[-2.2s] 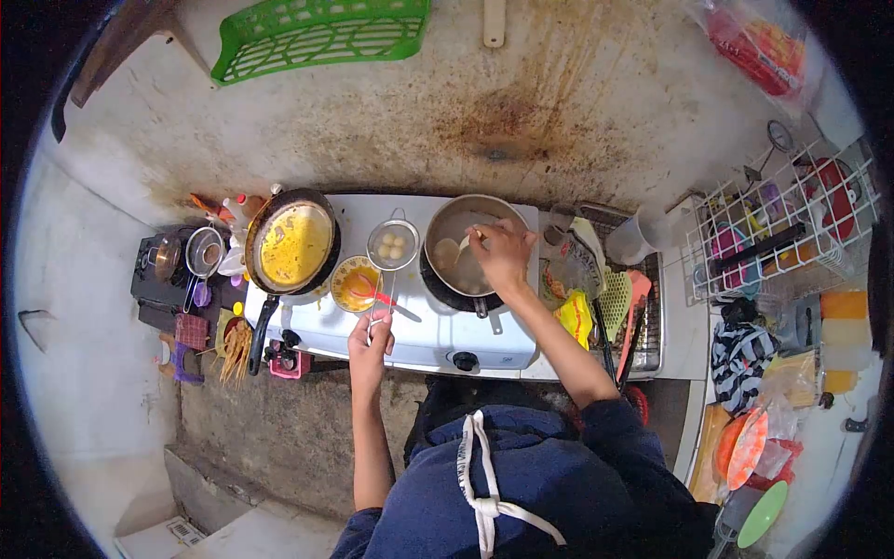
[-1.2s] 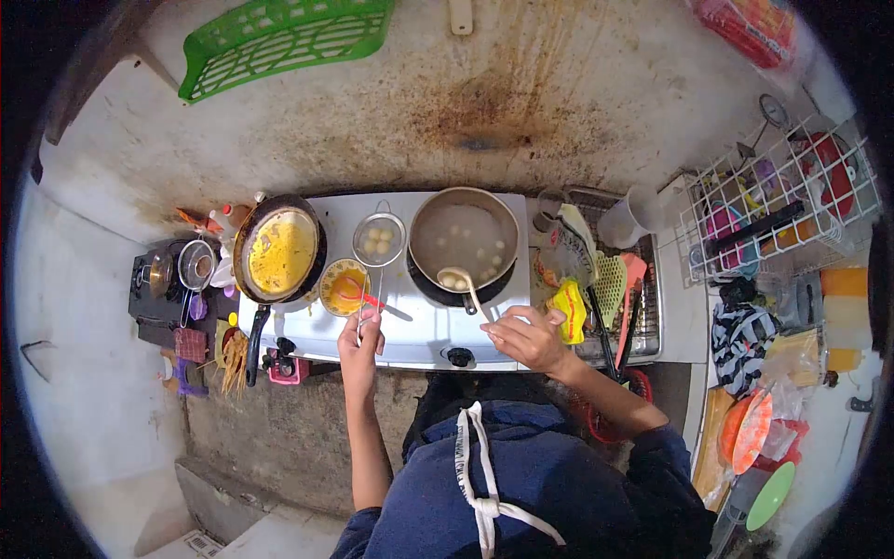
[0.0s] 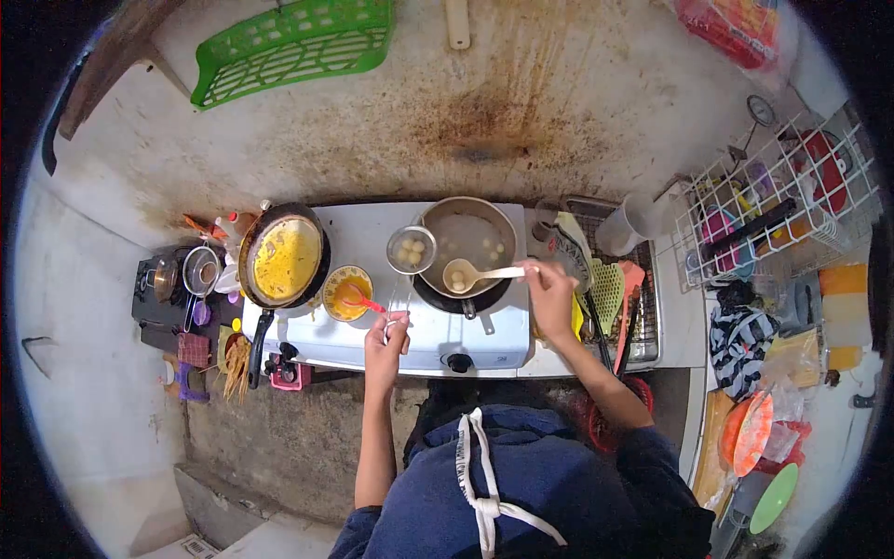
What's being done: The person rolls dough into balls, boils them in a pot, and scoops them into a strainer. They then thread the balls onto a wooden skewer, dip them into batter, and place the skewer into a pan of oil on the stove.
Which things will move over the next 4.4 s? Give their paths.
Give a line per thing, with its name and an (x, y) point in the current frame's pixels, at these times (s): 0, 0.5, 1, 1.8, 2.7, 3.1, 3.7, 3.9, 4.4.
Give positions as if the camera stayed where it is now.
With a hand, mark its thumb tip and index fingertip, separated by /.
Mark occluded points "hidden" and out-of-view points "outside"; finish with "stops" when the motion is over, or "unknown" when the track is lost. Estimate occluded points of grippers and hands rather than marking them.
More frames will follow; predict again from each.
small metal mesh strainer: (409, 259) (432, 258) (401, 252) (393, 253) (389, 257) (388, 259) (392, 261) (398, 259) (417, 262)
cream plastic ladle: (483, 275) (466, 257) (496, 243) (483, 259) (467, 283) (468, 289) (468, 291) (469, 290) (492, 257)
left hand: (407, 318)/(407, 316) (425, 317)/(425, 317) (400, 313)/(401, 311) (392, 311)/(392, 307) (387, 315)/(390, 314) (387, 318)/(388, 316) (389, 321)/(392, 321) (394, 321)/(396, 320) (413, 321)/(414, 319)
right hand: (525, 269)/(519, 264) (496, 294)/(492, 279) (525, 252)/(523, 245) (502, 266)/(502, 259) (491, 307)/(488, 298) (496, 330)/(491, 320) (493, 338)/(486, 326) (495, 328)/(492, 320) (538, 244)/(531, 243)

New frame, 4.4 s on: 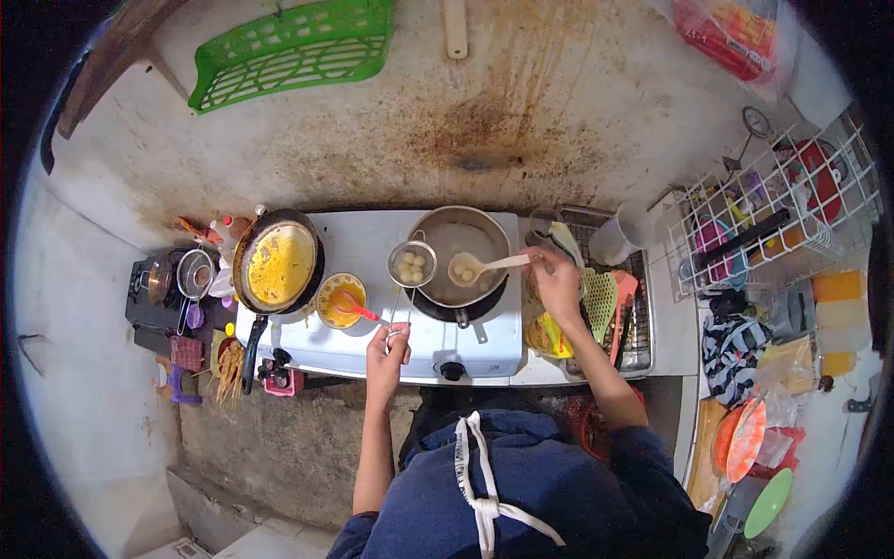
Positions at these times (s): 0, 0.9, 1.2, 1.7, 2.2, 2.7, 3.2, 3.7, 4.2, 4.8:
small metal mesh strainer: (411, 271) (420, 268) (390, 263) (403, 258) (398, 260) (388, 261) stops
cream plastic ladle: (486, 267) (486, 234) (487, 251) (443, 268) (438, 262) (445, 283) (469, 282) (462, 273) (457, 290) (467, 302)
left hand: (406, 330)/(408, 328) (413, 329)/(415, 327) (386, 324)/(391, 323) (397, 321)/(399, 319) (393, 321)/(395, 319) (384, 322)/(387, 319) stops
right hand: (532, 254)/(525, 254) (532, 261)/(529, 251) (506, 257)/(505, 251) (452, 267)/(455, 263) (447, 257)/(451, 256) (454, 290)/(455, 286) (499, 278)/(494, 276) (476, 274)/(478, 270) (473, 297)/(473, 290) (497, 341)/(492, 333)

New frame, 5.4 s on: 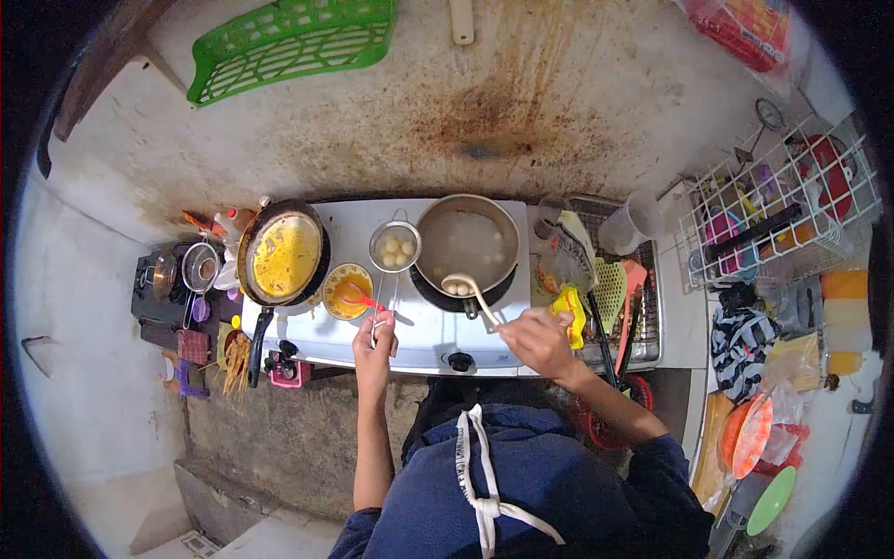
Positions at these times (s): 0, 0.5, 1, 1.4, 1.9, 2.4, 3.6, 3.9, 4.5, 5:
small metal mesh strainer: (394, 254) (429, 266) (441, 268) (428, 265) (403, 257) (481, 265) (700, 494) (724, 504) stops
cream plastic ladle: (476, 293) (508, 246) (483, 255) (509, 228) (524, 233) (637, 314) (606, 307) stops
left hand: (389, 318)/(393, 315) (423, 323)/(427, 323) (434, 330)/(434, 327) (422, 329)/(423, 325) (394, 324)/(399, 324) (440, 327)/(441, 325) (657, 510)/(656, 506) (692, 519)/(691, 515) (691, 514)/(697, 502) (702, 526)/(716, 510)
right hand: (507, 335)/(501, 327) (553, 264)/(547, 257) (521, 306)/(518, 294) (547, 259)/(546, 249) (573, 262)/(569, 254) (637, 354)/(636, 349) (654, 519)/(649, 518) (671, 546)/(666, 541) (686, 542)/(678, 539) (709, 545)/(715, 525)

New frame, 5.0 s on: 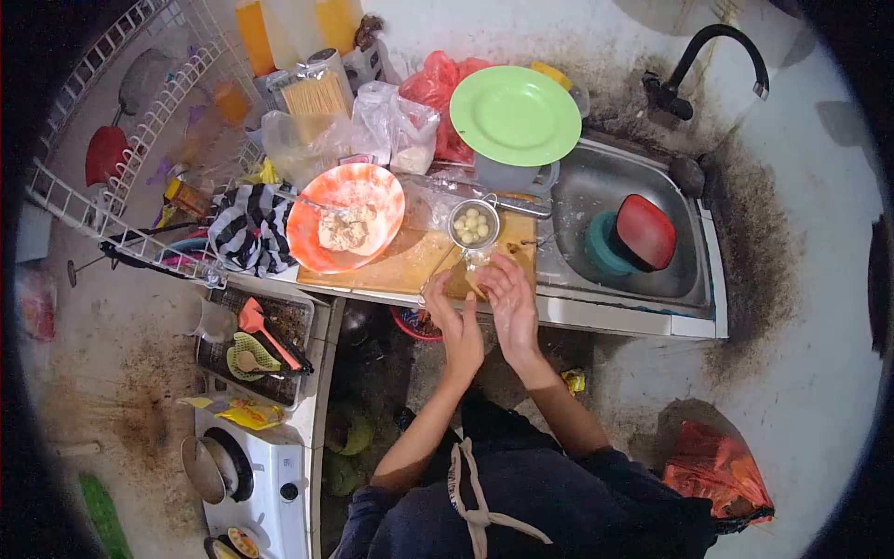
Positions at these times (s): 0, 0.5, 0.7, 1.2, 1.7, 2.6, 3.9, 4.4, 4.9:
black frying pan with oil: (223, 549) (223, 549) (223, 549) (223, 549) (223, 549) (223, 549) outside outside outside
left hand: (468, 298)/(443, 273) (510, 329)/(511, 288) (523, 351)/(518, 301) (484, 357)/(491, 315) (359, 405)/(382, 360) outside outside outside outside
right hand: (524, 269)/(494, 255) (543, 329)/(522, 280) (550, 331)/(527, 277) (500, 357)/(495, 270) (354, 445)/(333, 351) outside outside outside outside

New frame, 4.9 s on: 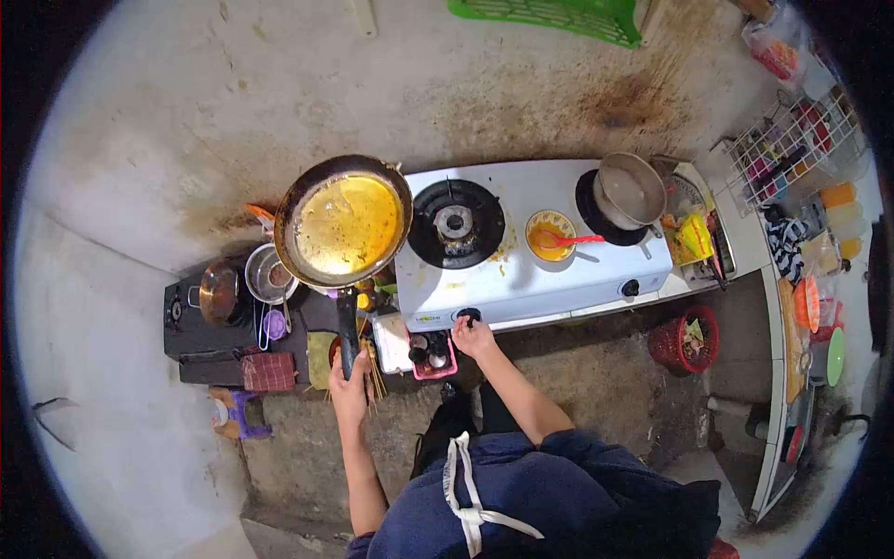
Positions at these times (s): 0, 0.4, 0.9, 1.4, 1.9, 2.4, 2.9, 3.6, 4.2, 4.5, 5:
black frying pan with oil: (344, 225) (338, 218) (336, 219) (346, 219) (360, 213) (396, 208) (448, 214) stops
left hand: (361, 351)/(364, 364) (352, 343)/(355, 354) (350, 341)/(352, 350) (357, 344)/(358, 354) (366, 341)/(368, 351) (400, 331)/(399, 340) (451, 320)/(448, 331) (467, 319)/(464, 330) (443, 322)/(444, 318) (479, 343)/(486, 320) (647, 353)/(655, 346)
right hand: (475, 321)/(464, 317) (474, 316)/(470, 315) (467, 316)/(464, 321) (468, 316)/(469, 321) (471, 316)/(463, 320) (471, 317)/(460, 324) (471, 317)/(459, 321) (473, 319)/(463, 320) (473, 317)/(461, 323) (506, 357)/(507, 333) (660, 388)/(674, 357)

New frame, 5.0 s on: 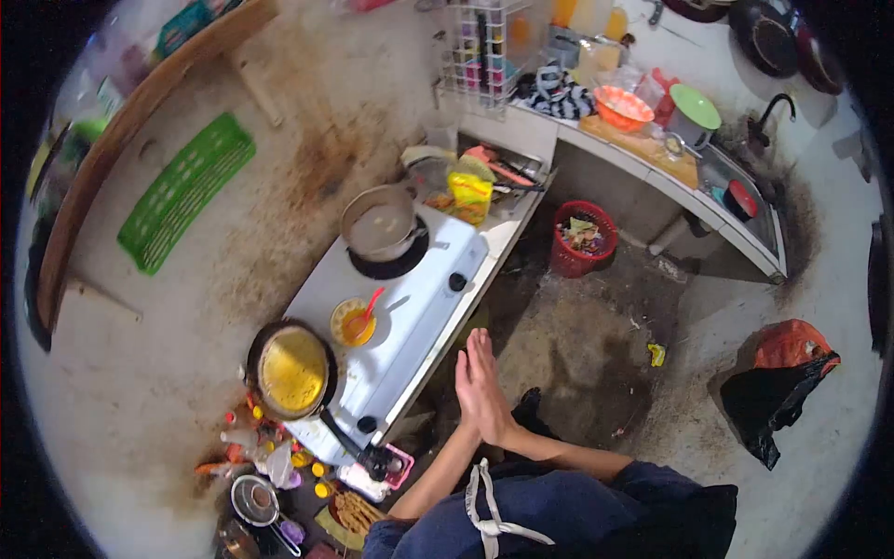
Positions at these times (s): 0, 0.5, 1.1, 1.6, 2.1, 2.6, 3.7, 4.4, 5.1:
wooden skewer: hidden hidden hidden hidden hidden hidden hidden (611, 32) (649, 30)
left hand: (461, 351)/(475, 330) (629, 264)/(633, 268) (656, 177)/(667, 184) (663, 141)/(672, 153) (691, 127)/(687, 129) (642, 67)/(638, 66) (629, 76)/(614, 62) (629, 74)/(613, 58) (646, 50)/(639, 44)
right hand: (471, 382)/(473, 338) (641, 232)/(643, 212) (662, 175)/(669, 167) (666, 130)/(677, 126) (692, 105)/(697, 101) (636, 60)/(632, 47) (606, 40)/(604, 39) (612, 23)/(613, 24) (661, 9)/(659, 9)

